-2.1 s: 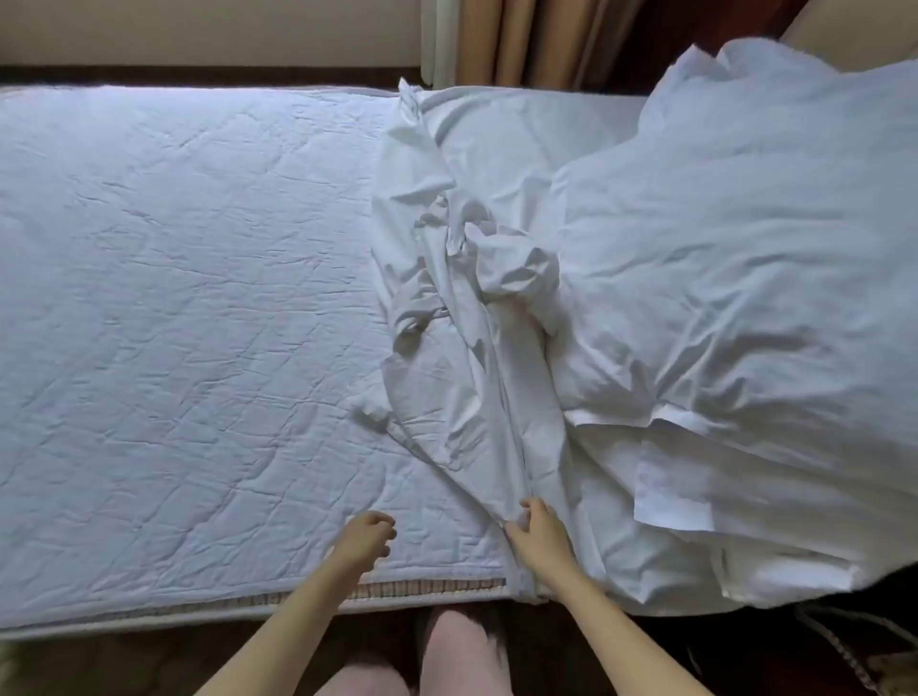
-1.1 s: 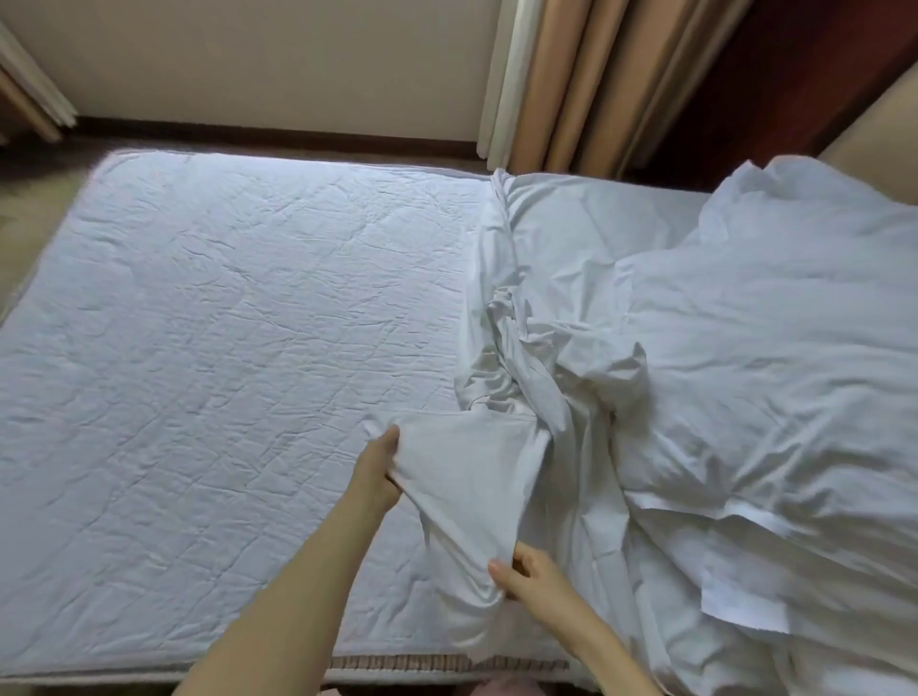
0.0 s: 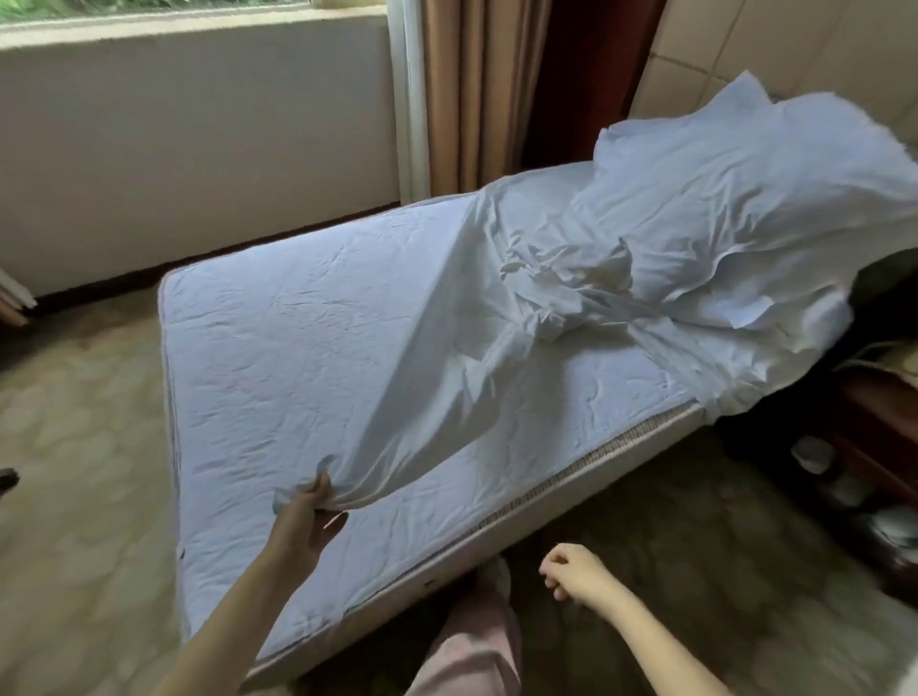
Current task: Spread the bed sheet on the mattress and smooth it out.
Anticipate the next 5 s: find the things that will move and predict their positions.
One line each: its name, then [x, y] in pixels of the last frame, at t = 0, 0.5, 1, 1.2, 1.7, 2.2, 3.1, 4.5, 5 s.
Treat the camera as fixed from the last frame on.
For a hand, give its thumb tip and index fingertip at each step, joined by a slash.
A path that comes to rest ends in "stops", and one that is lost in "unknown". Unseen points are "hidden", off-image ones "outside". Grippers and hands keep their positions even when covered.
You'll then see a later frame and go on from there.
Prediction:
white bed sheet: [524, 309] [430, 385] [139, 372] [176, 355] [272, 322] [163, 281] [21, 267] [30, 295] [21, 320]
left hand: [331, 473]/[339, 470] [150, 593]/[160, 607] outside outside outside/[1, 450] outside outside outside outside
right hand: [547, 564]/[543, 575] [399, 649]/[393, 656] [235, 510]/[238, 522] [242, 496]/[258, 507] [310, 390]/[308, 403] [194, 409]/[198, 403] [3, 375]/outside outside/[3, 468] outside

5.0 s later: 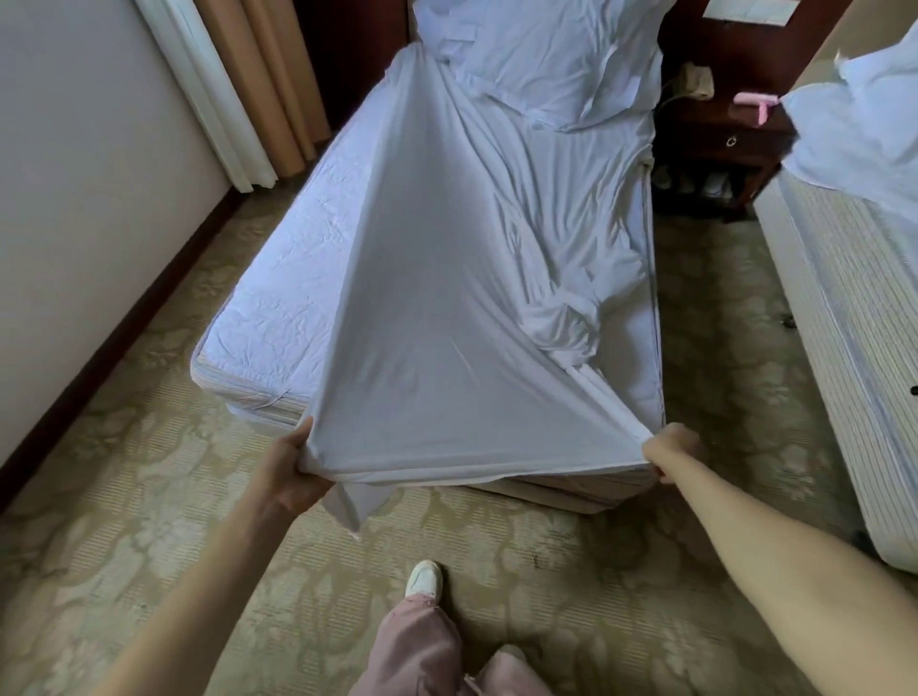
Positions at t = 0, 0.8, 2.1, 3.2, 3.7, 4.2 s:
white bed sheet: [480, 294] [543, 352] [547, 362] [644, 417] [631, 422] [620, 426]
left hand: [323, 417]/[344, 415] [290, 464]/[302, 470] [456, 602]/[457, 528] [416, 536]/[431, 524] unknown
right hand: [657, 449]/[661, 454] [717, 513]/[688, 511] [670, 446]/[653, 435] outside unknown

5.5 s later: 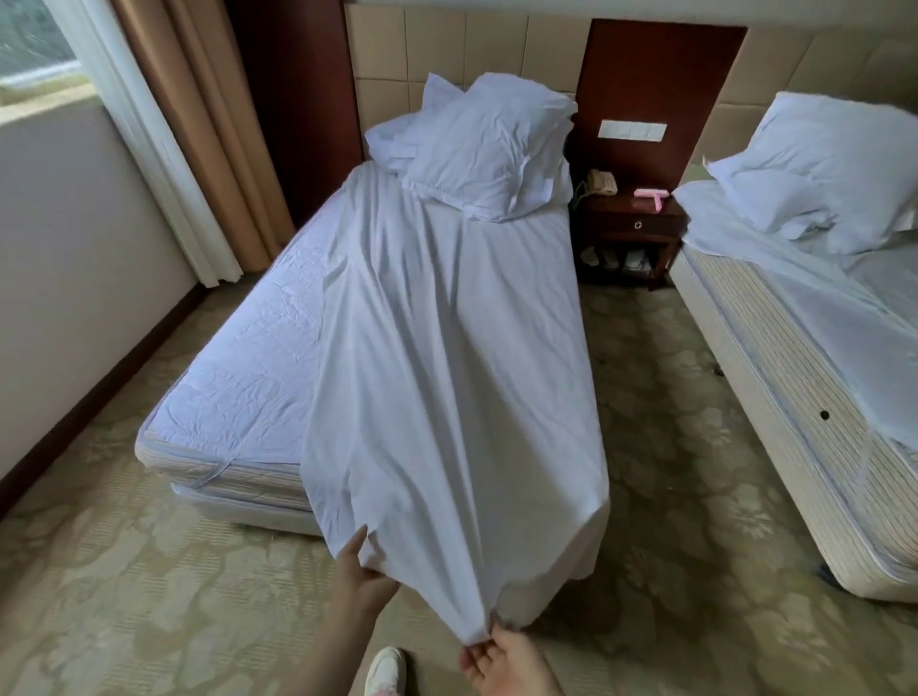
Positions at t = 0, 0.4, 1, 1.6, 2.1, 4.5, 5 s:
white bed sheet: [452, 373] [440, 378] [289, 360] [267, 324] [287, 304] [416, 355] [416, 355]
left hand: [397, 522]/[401, 515] [309, 491]/[307, 473] [135, 487]/[154, 485] [150, 427]/[133, 419] [165, 415]/[172, 400] unknown
right hand: [483, 610]/[481, 608] [527, 630]/[529, 629] [249, 503]/[205, 551] [136, 471]/[175, 482] [174, 470]/[202, 478] [9, 564]/outside [40, 536]/[39, 534]

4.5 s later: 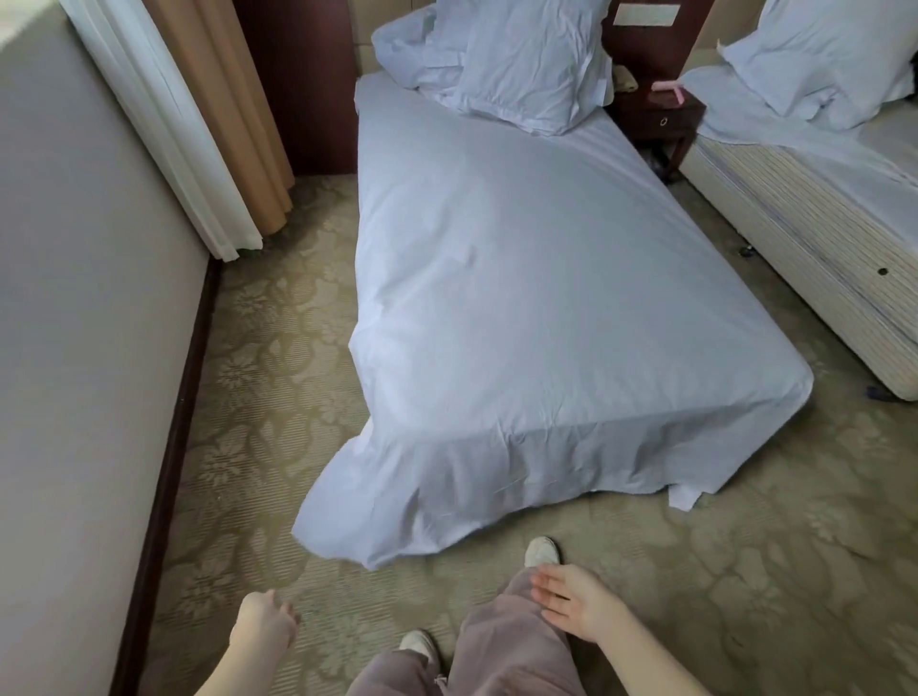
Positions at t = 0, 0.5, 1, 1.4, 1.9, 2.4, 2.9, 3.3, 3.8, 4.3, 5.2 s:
white bed sheet: [545, 294] [545, 294] [545, 294] [545, 294] [512, 275] [509, 278] [504, 290] [506, 292] [506, 298] [502, 288] [511, 292]
right hand: [539, 572]/[532, 575] [545, 539]/[540, 537] [568, 451]/[561, 450] [521, 406]/[517, 406] [509, 424]/[506, 423] [499, 420]/[506, 437] [513, 427]/[509, 432] [521, 434]/[515, 438] [519, 437]/[513, 441] [516, 433]/[514, 436] [507, 447]/[507, 451]

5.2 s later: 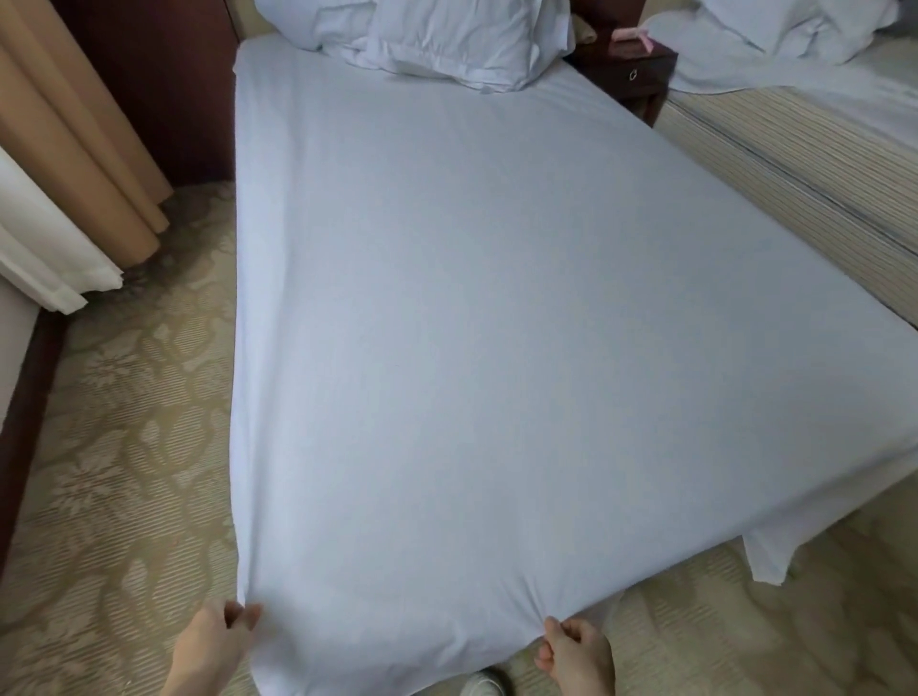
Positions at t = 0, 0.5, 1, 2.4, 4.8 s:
white bed sheet: [502, 316] [505, 318] [492, 314] [387, 215] [317, 100]
left hand: [259, 608]/[243, 631] [294, 652]/[274, 653] [290, 680]/[287, 693] [259, 314]/[253, 319] [229, 198]/[234, 189]
right hand: [543, 626]/[548, 644] [501, 628]/[509, 633] [471, 634]/[467, 657] [232, 255]/[253, 260] [202, 156]/[207, 155]

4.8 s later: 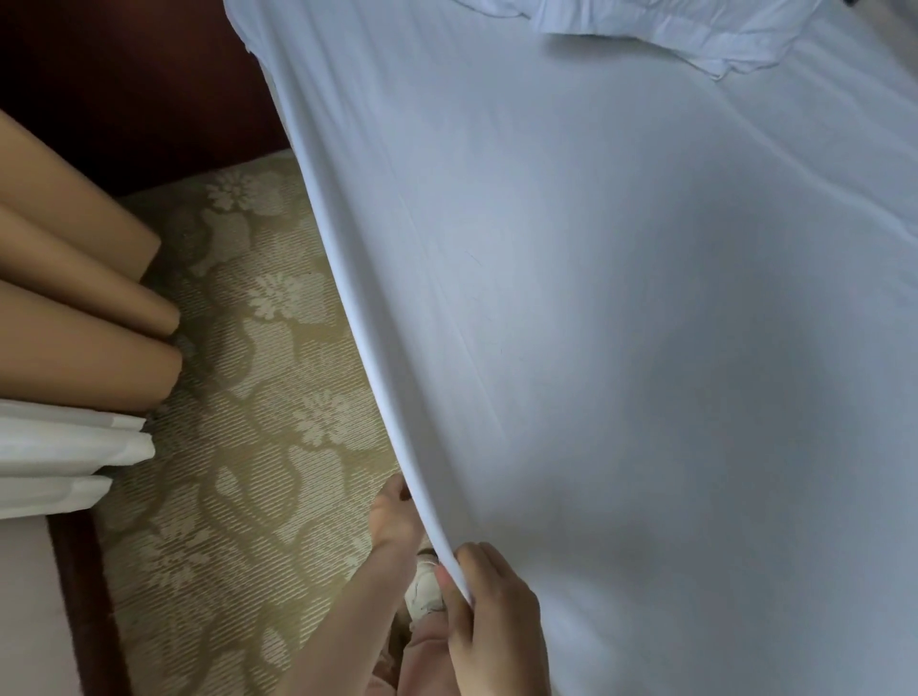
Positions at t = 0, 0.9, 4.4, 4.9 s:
white bed sheet: [631, 344] [617, 330] [516, 363] [512, 413]
left hand: [410, 489]/[422, 482] [440, 462]/[439, 463] [207, 440]/[216, 447] [189, 466]/[175, 477]
right hand: [440, 574]/[454, 577] [518, 547]/[512, 543] [441, 674]/[434, 660] unknown

